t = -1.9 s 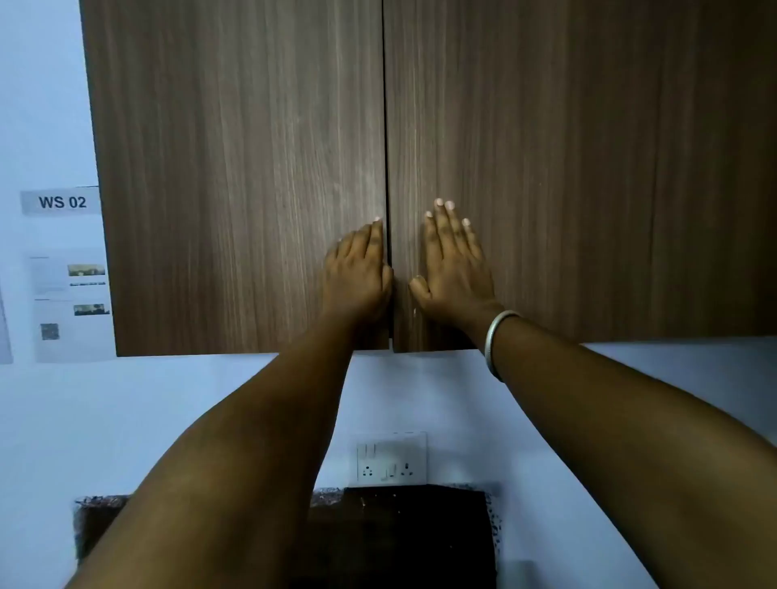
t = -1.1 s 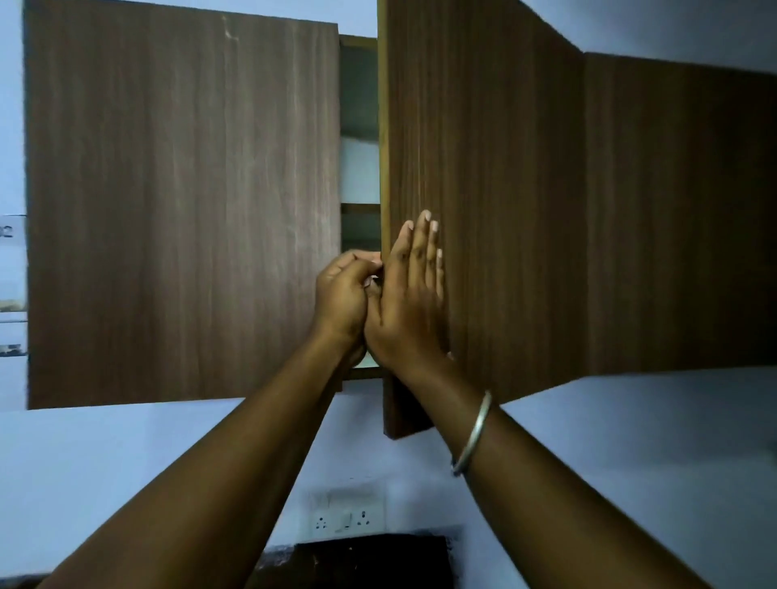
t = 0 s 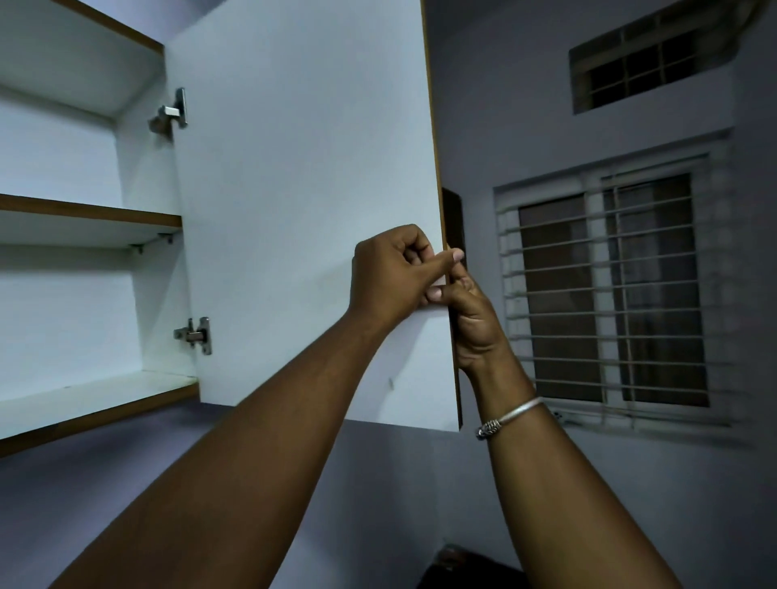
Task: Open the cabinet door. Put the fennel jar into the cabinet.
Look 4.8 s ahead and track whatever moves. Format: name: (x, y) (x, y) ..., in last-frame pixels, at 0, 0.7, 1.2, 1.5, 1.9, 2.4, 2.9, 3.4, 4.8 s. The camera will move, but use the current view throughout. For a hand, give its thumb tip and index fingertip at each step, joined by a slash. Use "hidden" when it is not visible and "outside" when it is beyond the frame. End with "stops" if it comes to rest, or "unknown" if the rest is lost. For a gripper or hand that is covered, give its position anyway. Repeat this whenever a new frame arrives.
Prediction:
wooden cabinet door with white inside: (303, 206) (269, 188) (269, 188) hidden hidden hidden hidden hidden hidden
left hand: (454, 246)/(430, 264) (286, 240)/(277, 256) outside outside unknown
right hand: (418, 289)/(413, 246) (253, 254)/(270, 210) outside outside unknown

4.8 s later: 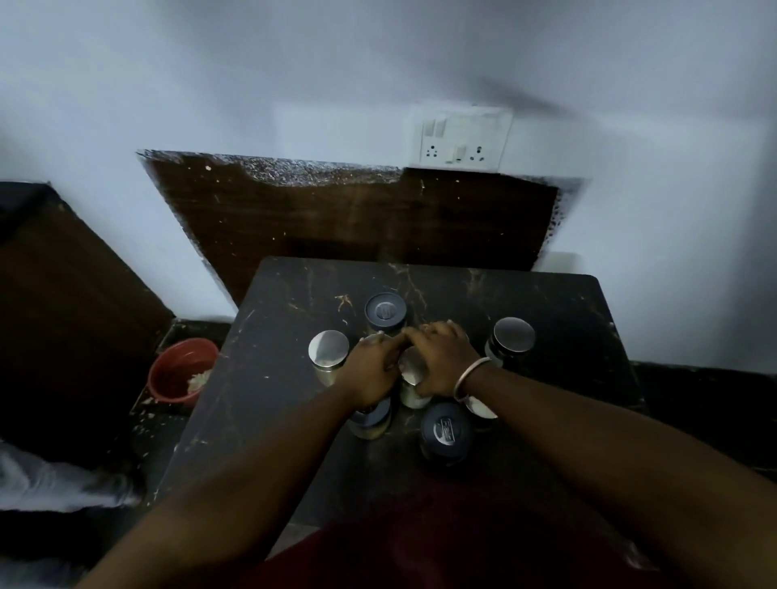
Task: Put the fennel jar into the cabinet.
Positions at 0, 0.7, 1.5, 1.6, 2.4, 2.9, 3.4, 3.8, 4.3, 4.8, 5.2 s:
fennel jar with steel lid: (415, 378) (471, 152) (518, 106) (517, 107) (491, 40) outside outside outside outside stops
left hand: (398, 363)/(411, 342) (397, 27)/(471, 42) outside outside/(521, 2) outside outside outside outside outside outside (396, 336)/(399, 333)
right hand: (413, 387)/(405, 331) (552, 6)/(504, 15) outside outside outside outside outside outside outside outside (422, 331)/(424, 321)

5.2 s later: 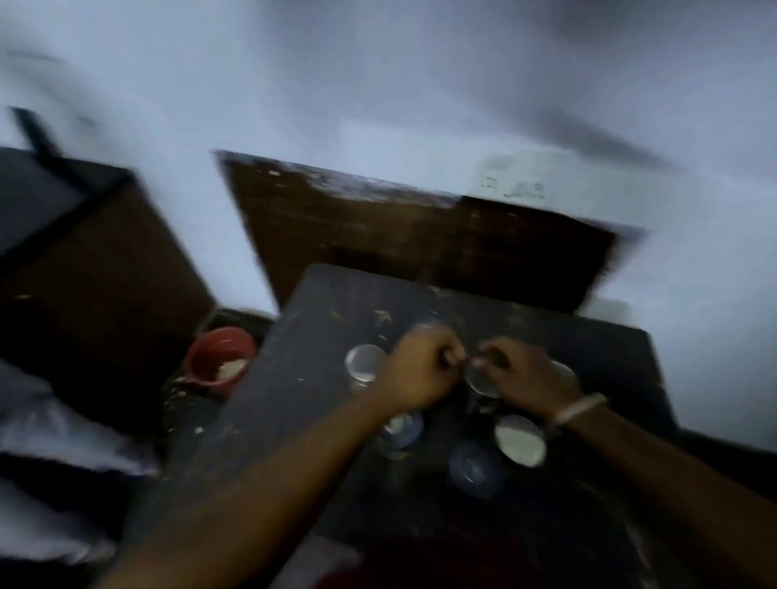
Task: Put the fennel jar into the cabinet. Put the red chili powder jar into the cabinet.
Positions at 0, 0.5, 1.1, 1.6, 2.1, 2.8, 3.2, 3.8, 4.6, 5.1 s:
red chili powder jar with steel lid: (517, 447) (533, 449) (559, 323) outside outside outside outside outside outside outside
left hand: (454, 368)/(457, 366) (490, 407)/(492, 386) (525, 296)/(537, 273) outside outside outside outside outside outside (488, 421)/(490, 425)
right hand: (477, 367)/(479, 356) (524, 433)/(522, 398) (576, 328)/(545, 271) outside outside outside outside outside outside (489, 415)/(485, 404)

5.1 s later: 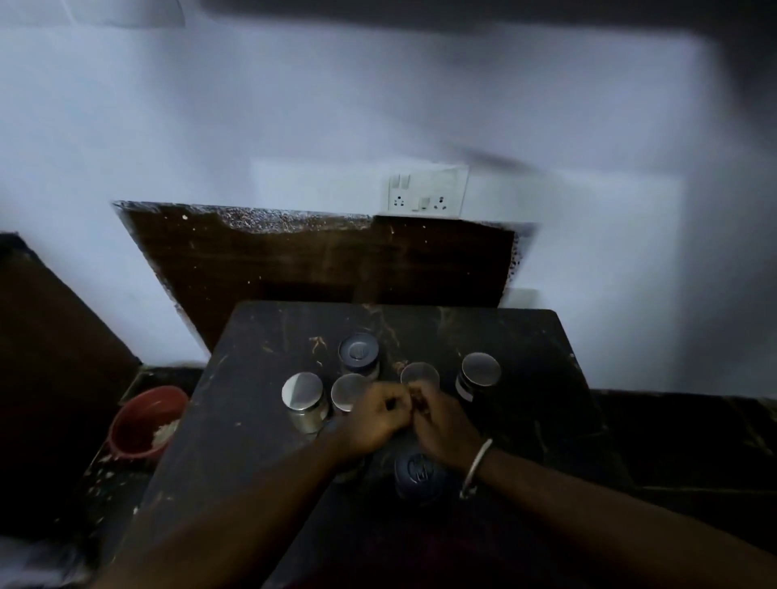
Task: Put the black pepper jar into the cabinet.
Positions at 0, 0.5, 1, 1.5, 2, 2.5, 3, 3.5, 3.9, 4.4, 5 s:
black pepper jar with grey lid: (420, 480) (421, 417) (442, 229) (447, 157) (447, 140) outside outside outside outside stops
left hand: (409, 417)/(411, 421) (399, 402)/(406, 385) (399, 170)/(417, 166) (395, 92)/(436, 91) (400, 72)/(438, 77) outside outside outside outside (326, 118)/(338, 93) (336, 477)/(326, 433)
right hand: (411, 412)/(406, 402) (408, 424)/(408, 381) (442, 132)/(431, 180) (483, 86)/(458, 100) (489, 63)/(461, 76) outside outside outside outside (325, 93)/(332, 130) (340, 463)/(342, 415)

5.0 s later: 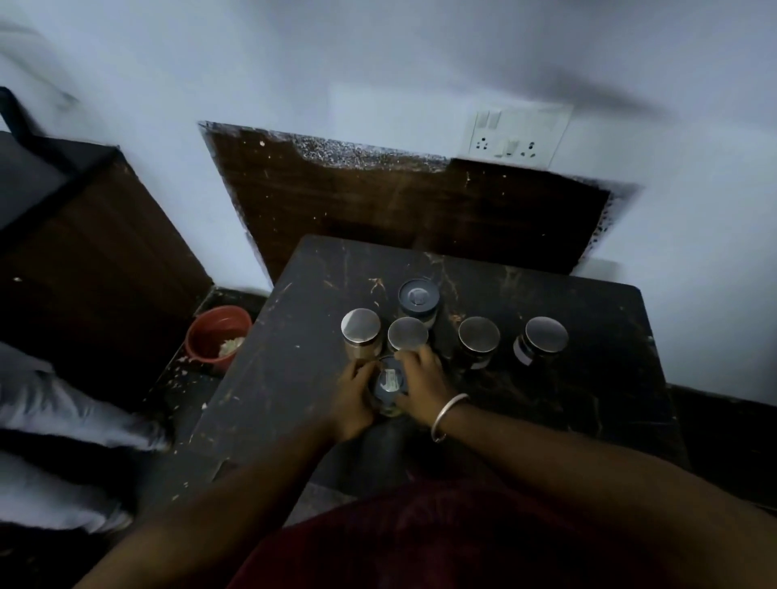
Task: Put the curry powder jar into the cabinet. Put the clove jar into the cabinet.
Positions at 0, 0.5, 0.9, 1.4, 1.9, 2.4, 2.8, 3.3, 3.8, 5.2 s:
garam masala (curry powder) jar with grey lid: (388, 386) (400, 366) (464, 186) (572, 133) (599, 110) (598, 101) (606, 64) outside outside hidden
left hand: (386, 408)/(380, 368) (401, 360)/(395, 325) (436, 131)/(438, 105) (479, 58)/(527, 73) (516, 34)/(543, 41) (533, 24)/(543, 37) outside outside outside unknown
right hand: (391, 397)/(397, 354) (404, 341)/(401, 325) (499, 162)/(503, 114) (611, 59)/(598, 32) (645, 33)/outside (644, 15)/outside outside outside outside unknown

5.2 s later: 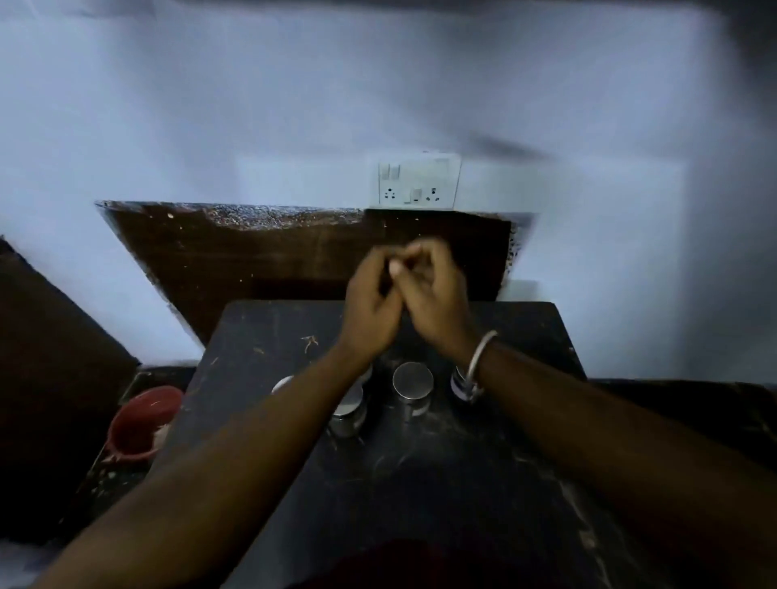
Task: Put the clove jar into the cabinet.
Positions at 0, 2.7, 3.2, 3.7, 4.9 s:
cloves jar with steel lid: (412, 391) hidden hidden hidden outside

